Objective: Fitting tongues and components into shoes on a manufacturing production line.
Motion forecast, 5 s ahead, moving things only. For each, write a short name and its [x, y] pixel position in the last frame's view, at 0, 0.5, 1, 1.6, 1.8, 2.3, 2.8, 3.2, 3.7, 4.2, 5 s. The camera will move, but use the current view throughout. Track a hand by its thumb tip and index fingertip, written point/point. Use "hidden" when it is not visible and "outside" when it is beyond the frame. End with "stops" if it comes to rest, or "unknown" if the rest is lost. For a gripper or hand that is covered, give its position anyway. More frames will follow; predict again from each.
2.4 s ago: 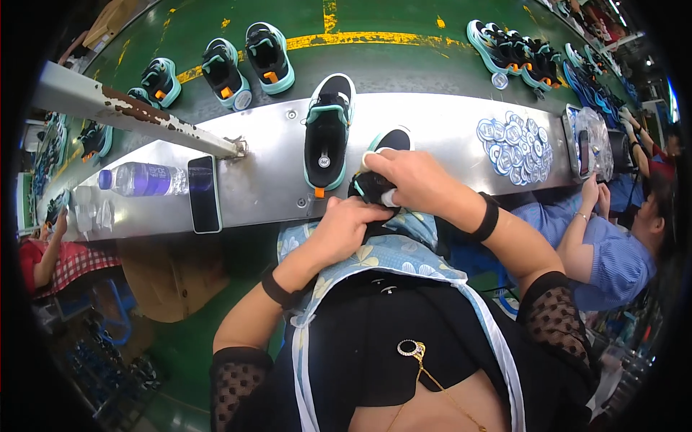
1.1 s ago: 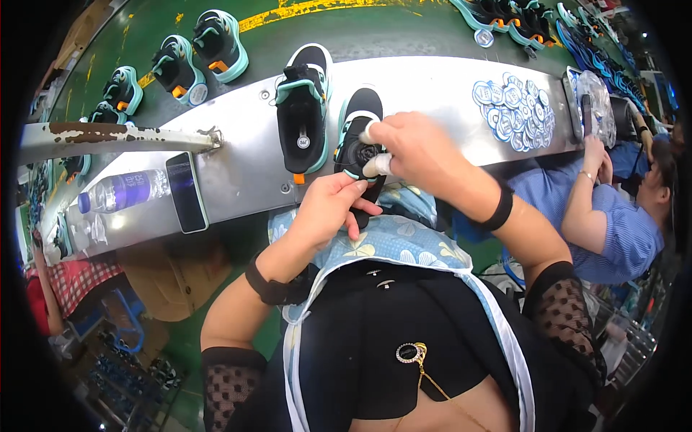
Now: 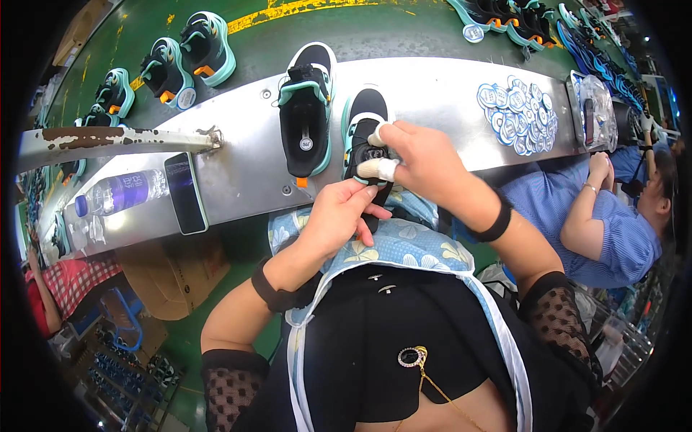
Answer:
black and mint sneaker: [367, 143] [369, 147] [440, 103] [440, 103] [440, 103] [440, 103] [440, 103] [440, 103] [440, 103] [440, 103] outside
black and mint sneaker: [307, 112] [307, 112] [315, 152] [335, 148] [327, 155] [330, 153] [330, 148] [340, 147] [339, 150] [337, 149] [225, 42]
left hand: [373, 181]/[381, 190] [363, 202]/[371, 198] [307, 216]/[311, 193] [306, 167]/[305, 179] [319, 182]/[327, 187] [328, 189]/[336, 198] [323, 193]/[333, 202] [339, 185]/[348, 193] [338, 186]/[348, 190] [339, 228]/[353, 193] [328, 15]/[329, 8]
right hand: [373, 169]/[373, 138] [382, 191]/[393, 135] [461, 117]/[461, 81] [354, 170]/[321, 146] [350, 176]/[313, 150] [331, 178]/[338, 160] [337, 185]/[322, 163] [349, 176]/[344, 147] [347, 174]/[339, 147] [476, 98]/[472, 85] [478, 27]/[481, 8]

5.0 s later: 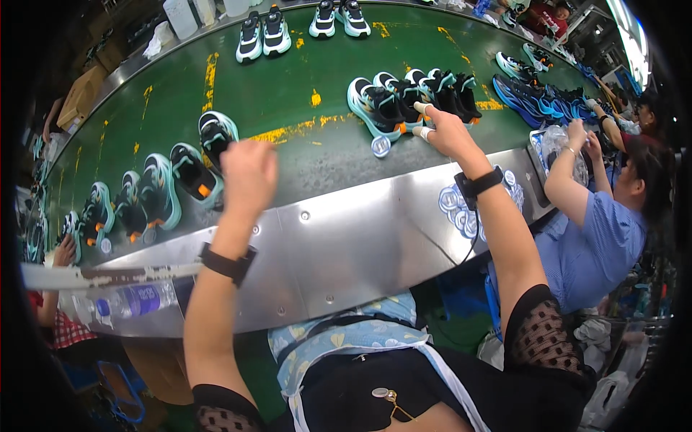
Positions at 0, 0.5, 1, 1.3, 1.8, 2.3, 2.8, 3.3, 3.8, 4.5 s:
black and mint sneaker: [218, 138] [215, 152] stops
black and mint sneaker: [436, 94] [431, 103] [336, 214] [297, 263] [297, 263] [297, 263] [300, 259] [307, 260] [305, 260] [324, 285]
black and mint sneaker: [461, 96] [455, 95] [399, 223] [353, 277] [352, 275] [355, 279] [352, 297] [352, 297] [352, 297] [366, 285]
left hand: [269, 160]/[269, 153] [353, 219]/[356, 216] [330, 267]/[305, 229] [275, 293]/[268, 272] [344, 308]/[354, 303] [355, 292]/[358, 297] [297, 288]/[295, 286] [291, 266]/[282, 273] [313, 293]/[311, 290] [328, 298]/[329, 284]
right hand: [415, 131]/[415, 107] [451, 134]/[446, 116] [371, 280]/[371, 260] [359, 359]/[325, 332] [368, 279]/[343, 266] [376, 284]/[349, 271] [341, 250]/[312, 221] [324, 273]/[302, 248] [320, 277]/[311, 260] [378, 291]/[360, 272]

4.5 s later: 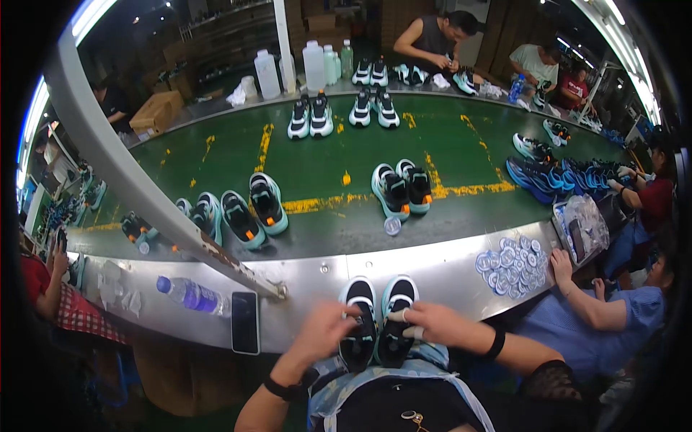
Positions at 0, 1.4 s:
black and mint sneaker: [358, 322] [378, 316]
black and mint sneaker: [397, 320] [417, 307]
left hand: [360, 333]/[363, 321] [383, 330]/[389, 315]
right hand: [405, 336]/[391, 317] [414, 325]/[414, 308]

